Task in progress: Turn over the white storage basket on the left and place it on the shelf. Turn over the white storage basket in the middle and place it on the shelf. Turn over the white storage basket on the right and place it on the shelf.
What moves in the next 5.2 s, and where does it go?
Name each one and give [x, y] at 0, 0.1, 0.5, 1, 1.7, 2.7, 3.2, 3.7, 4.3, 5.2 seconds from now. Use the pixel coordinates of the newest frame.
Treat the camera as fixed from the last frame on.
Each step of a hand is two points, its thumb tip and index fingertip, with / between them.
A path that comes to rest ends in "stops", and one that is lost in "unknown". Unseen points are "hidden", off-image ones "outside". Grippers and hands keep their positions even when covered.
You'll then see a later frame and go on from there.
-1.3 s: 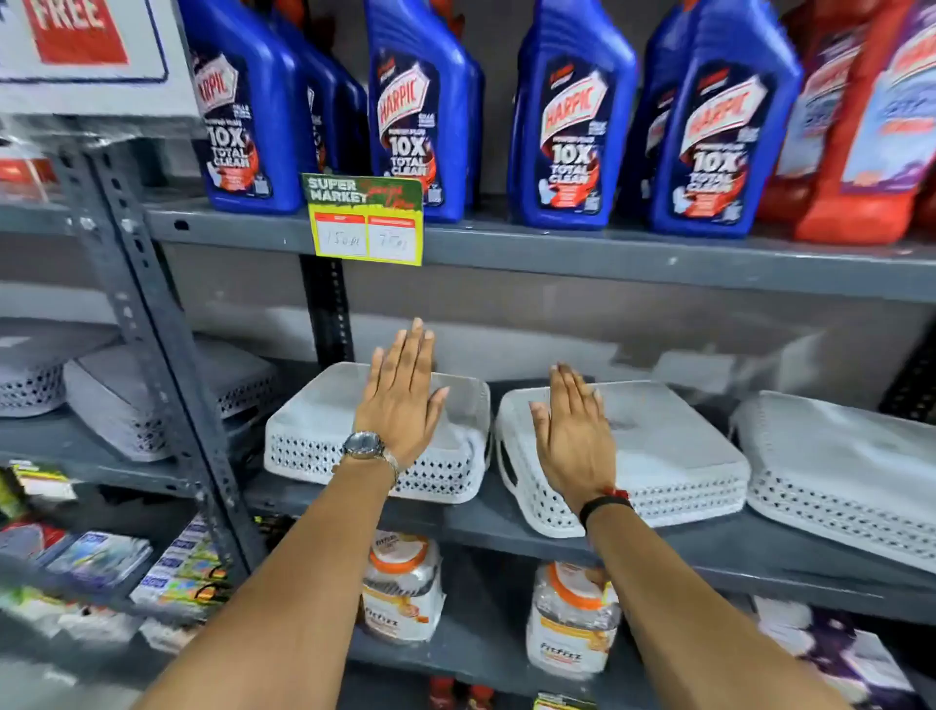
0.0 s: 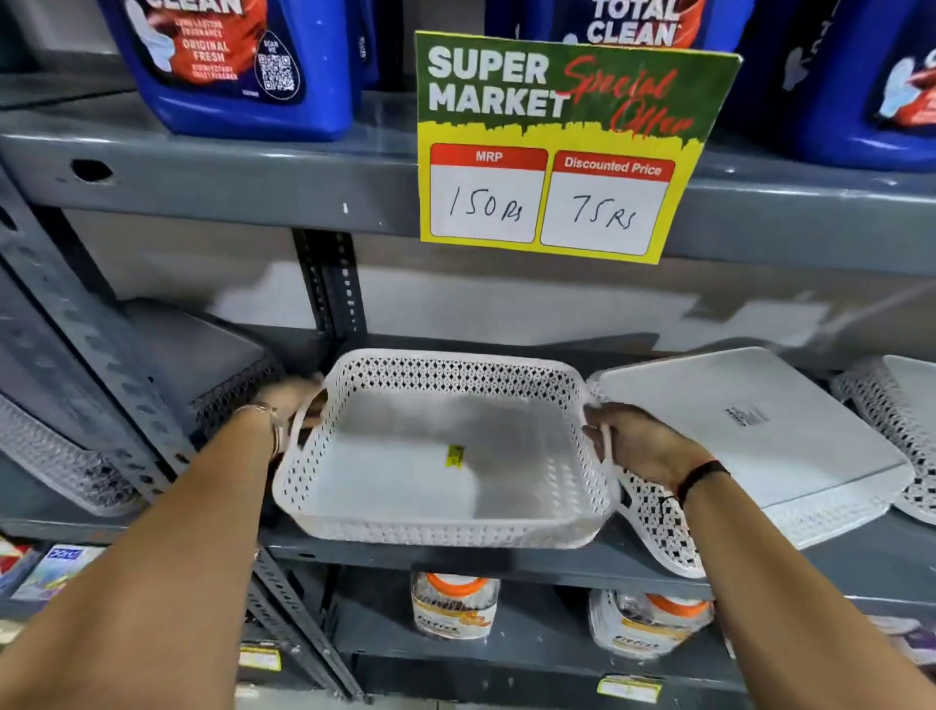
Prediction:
white perforated storage basket: [446, 451] [441, 458] [441, 451] [385, 445] stops
white perforated storage basket: [749, 447] [749, 447] [749, 447] [749, 447] [792, 391] [787, 475] [798, 472] stops
white perforated storage basket: [895, 427] [895, 427] [895, 427] [895, 427] [895, 427] [895, 427] [895, 427] outside outside outside
left hand: [317, 383]/[332, 401] [314, 408]/[324, 416] [321, 402]/[320, 398] [593, 361]/[586, 379] [606, 328]/[584, 349] [645, 397]/[611, 396] [870, 372]/[832, 380] outside/[925, 365] [927, 421]/[886, 405] [707, 411]/[676, 367]
right hand: [580, 415]/[564, 425] [576, 443]/[558, 438] [574, 438]/[565, 415] [800, 375]/[792, 385] [904, 376]/[863, 372] [891, 439]/[875, 444] outside unknown

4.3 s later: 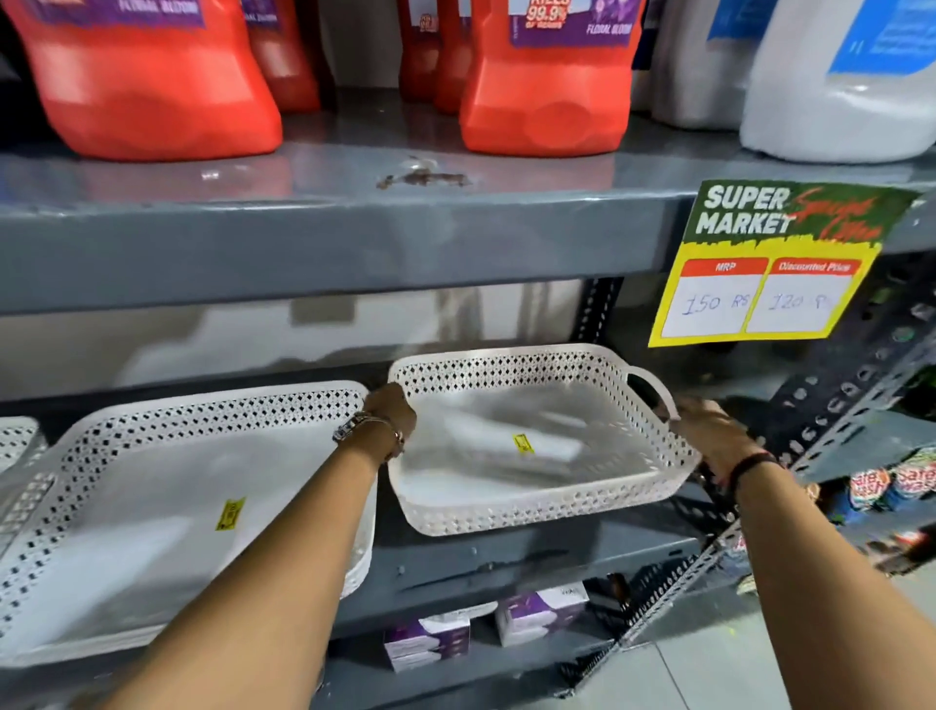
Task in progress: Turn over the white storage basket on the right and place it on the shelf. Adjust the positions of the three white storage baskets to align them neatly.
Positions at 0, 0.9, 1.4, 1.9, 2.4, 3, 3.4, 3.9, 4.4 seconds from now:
white perforated storage basket: [15, 451] [15, 451] outside outside outside stops
white perforated storage basket: [190, 512] [190, 512] [190, 514] [207, 477] [202, 493] [184, 526] stops
white perforated storage basket: [534, 436] [537, 456] [515, 458] [514, 432] [533, 453] stops
left hand: [393, 410]/[388, 396] [80, 462]/[56, 412] [3, 509]/outside [35, 484]/[47, 422] [26, 499]/[40, 436] outside/[12, 461] outside/[12, 461] outside/[8, 460] [3, 531]/[11, 458]
right hand: [660, 426]/[647, 425] [337, 431]/[377, 394] [380, 456]/[391, 412] [388, 436]/[382, 390] [384, 439]/[381, 401] [378, 458]/[378, 418] [380, 462]/[378, 418] [383, 461]/[379, 418] [374, 458]/[375, 419]

